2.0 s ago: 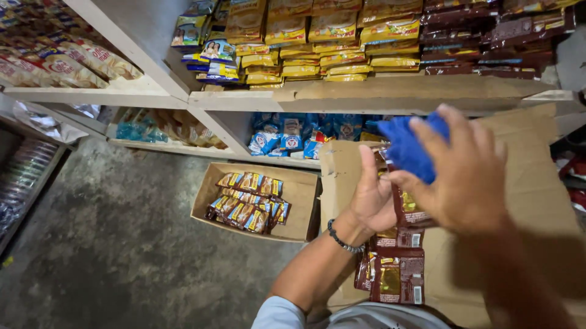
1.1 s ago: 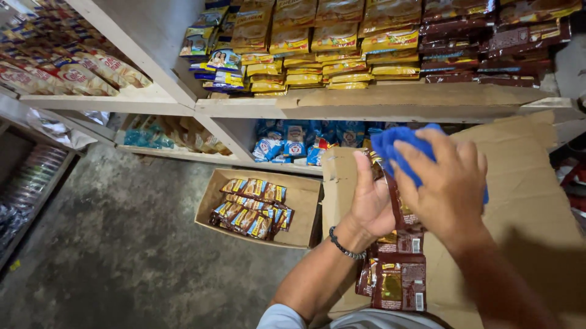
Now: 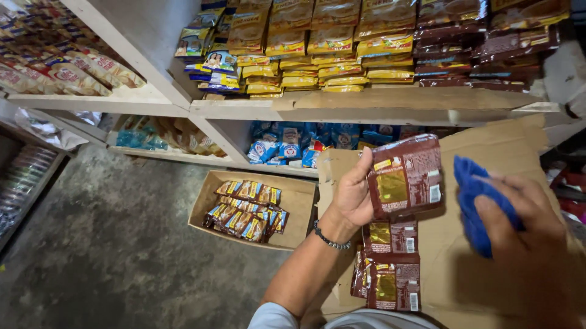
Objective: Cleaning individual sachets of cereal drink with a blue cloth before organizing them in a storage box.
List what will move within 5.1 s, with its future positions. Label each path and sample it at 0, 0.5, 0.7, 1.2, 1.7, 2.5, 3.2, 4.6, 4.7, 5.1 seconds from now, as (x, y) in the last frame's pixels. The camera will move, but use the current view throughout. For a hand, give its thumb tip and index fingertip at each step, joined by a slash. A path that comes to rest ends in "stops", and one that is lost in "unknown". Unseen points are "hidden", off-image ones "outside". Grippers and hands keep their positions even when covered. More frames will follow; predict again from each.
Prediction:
blue cloth: (478, 203) (447, 190) (457, 220) (486, 238) (480, 215) (437, 176) (397, 208) (407, 200) (401, 221) (402, 190)
strip of maroon cereal drink sachets: (403, 190) (399, 183) (401, 180) (428, 199) (419, 213) (412, 218) (401, 204) (400, 194) (400, 193) (402, 206)
left hand: (367, 150)/(394, 153) (361, 150)/(398, 149) (357, 141)/(391, 142) (377, 134)/(432, 153) (366, 176)/(417, 184) (358, 174)/(420, 186) (343, 169)/(401, 190) (341, 155)/(407, 158) (334, 150)/(399, 150) (346, 163)/(400, 177)
right hand: (483, 203)/(486, 186) (449, 192)/(447, 170) (459, 216)/(449, 199) (474, 236)/(470, 214) (464, 204)/(458, 198) (420, 203)/(430, 165) (381, 226)/(376, 203) (396, 221)/(394, 196) (391, 245)/(381, 216) (388, 210)/(379, 183)

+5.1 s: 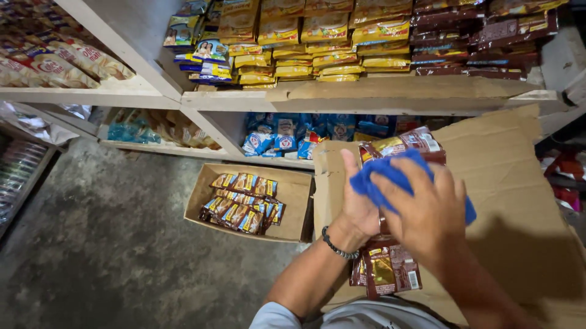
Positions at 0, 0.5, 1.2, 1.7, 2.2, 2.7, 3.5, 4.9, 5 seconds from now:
blue cloth: (398, 181) (395, 200) (448, 176) (445, 229) (495, 215) (486, 197) (516, 206) (517, 215) (517, 213)
strip of maroon cereal drink sachets: (398, 196) (393, 185) (397, 195) (397, 196) (425, 210) (417, 214) (417, 241) (428, 228) (420, 226)
left hand: (341, 153)/(396, 168) (329, 154)/(387, 169) (363, 157)/(393, 154) (360, 126)/(385, 130) (364, 170)/(429, 187) (389, 187)/(423, 193) (391, 222)/(420, 228) (390, 206)/(433, 207) (380, 194)/(419, 199)
right hand: (384, 201)/(374, 173) (382, 223)/(375, 191) (447, 175)/(447, 155) (432, 234)/(424, 207) (485, 212)/(484, 187) (475, 198)/(480, 188) (503, 212)/(516, 215) (500, 221)/(508, 226) (503, 220)/(508, 223)

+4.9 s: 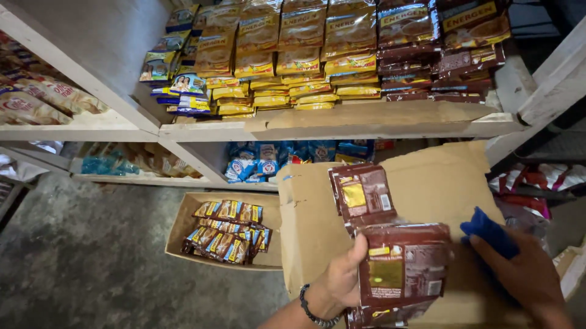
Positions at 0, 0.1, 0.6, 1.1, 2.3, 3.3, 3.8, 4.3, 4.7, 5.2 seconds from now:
blue cloth: (490, 236) (490, 234) (511, 238) (519, 232) (377, 252) (387, 215) (405, 232) (373, 257) (410, 224) (353, 264)
strip of maroon cereal drink sachets: (401, 258) (395, 255) (391, 255) (390, 244) (385, 231) (378, 242) (370, 236) (374, 231) (372, 236) (373, 230)
left hand: (364, 236)/(405, 235) (354, 224)/(391, 228) (350, 228)/(384, 228) (344, 214)/(388, 212) (323, 190)/(382, 203) (327, 197)/(376, 208) (322, 197)/(372, 192) (317, 195)/(381, 191) (319, 193)/(373, 197) (315, 193)/(386, 193)
right hand: (475, 243)/(484, 247) (478, 241)/(484, 244) (502, 229)/(498, 214) (512, 224)/(503, 219) (367, 272)/(357, 252) (375, 235)/(375, 214) (393, 245)/(403, 219) (365, 277)/(357, 254) (400, 238)/(407, 218) (342, 283)/(336, 254)

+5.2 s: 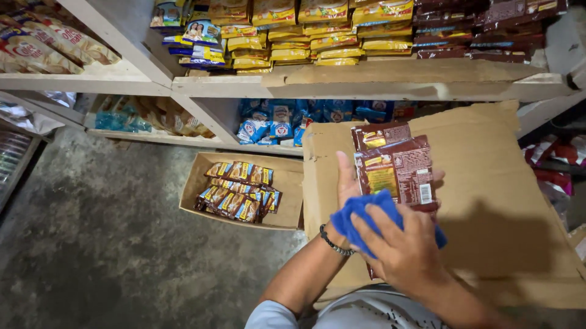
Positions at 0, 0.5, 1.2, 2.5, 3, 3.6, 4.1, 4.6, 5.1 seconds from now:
blue cloth: (374, 219) (428, 152) (446, 217) (481, 270) (450, 242) (464, 180) (378, 203) (393, 179) (412, 162)
strip of maroon cereal drink sachets: (396, 187) (399, 202) (396, 198) (399, 201) (410, 204) (401, 194) (393, 195) (398, 199) (393, 198)
left hand: (335, 149)/(415, 149) (371, 162)/(407, 164) (344, 156)/(418, 142) (339, 157)/(419, 147) (353, 164)/(419, 185) (355, 160)/(396, 158) (331, 163)/(378, 164) (335, 161)/(379, 161) (340, 159)/(389, 164)
right hand: (360, 238)/(358, 210) (415, 166)/(421, 144) (436, 231)/(438, 209) (489, 270)/(464, 230) (460, 229)/(439, 213) (462, 182)/(469, 159) (368, 222)/(361, 200) (374, 201)/(371, 176) (398, 172)/(400, 151)

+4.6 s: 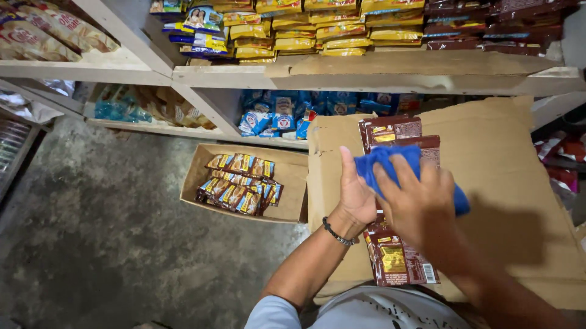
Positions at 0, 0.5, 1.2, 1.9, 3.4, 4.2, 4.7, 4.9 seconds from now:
blue cloth: (398, 171) (419, 154) (387, 194) (397, 167) (411, 209) (395, 208) (481, 178) (498, 171)
strip of maroon cereal drink sachets: (401, 192) (397, 191) (398, 184) (398, 189) (398, 190) (398, 190) (407, 205) (405, 203)
left hand: (338, 153)/(383, 153) (345, 150)/(395, 156) (340, 149)/(392, 152) (347, 154)/(387, 159) (372, 155)/(397, 158) (356, 162)/(397, 171) (376, 183)/(397, 177) (369, 162)/(403, 167)
right hand: (379, 193)/(376, 168) (405, 164)/(407, 142) (376, 211)/(371, 187) (379, 183)/(380, 161) (404, 230)/(402, 201) (393, 226)/(383, 200) (475, 183)/(485, 166) (489, 177)/(501, 156)

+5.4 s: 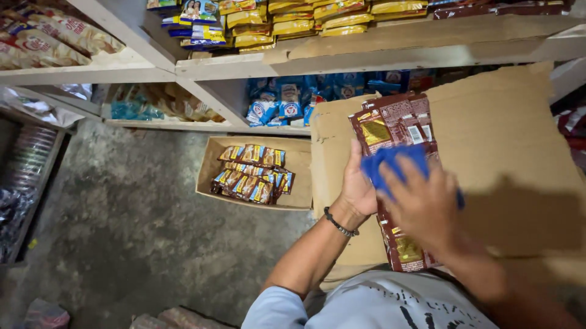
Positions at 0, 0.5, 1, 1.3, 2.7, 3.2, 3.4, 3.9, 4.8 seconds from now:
blue cloth: (398, 167) (395, 151) (401, 189) (430, 142) (443, 181) (370, 209) (397, 171) (470, 129) (475, 236)
strip of maroon cereal drink sachets: (397, 181) (401, 182) (404, 183) (406, 179) (400, 176) (401, 172) (399, 173) (408, 173) (404, 173)
left hand: (354, 141)/(394, 153) (346, 138)/(390, 145) (359, 137)/(401, 156) (372, 157)/(408, 151) (369, 150)/(406, 150) (354, 150)/(375, 173) (360, 148)/(398, 160) (386, 166)/(411, 162) (381, 163)/(402, 156)
right hand: (380, 191)/(379, 165) (376, 171)/(375, 148) (409, 204)/(386, 185) (421, 159)/(432, 130) (428, 199)/(437, 172) (375, 226)/(362, 206) (402, 190)/(388, 170) (461, 145)/(469, 121) (465, 219)/(447, 213)

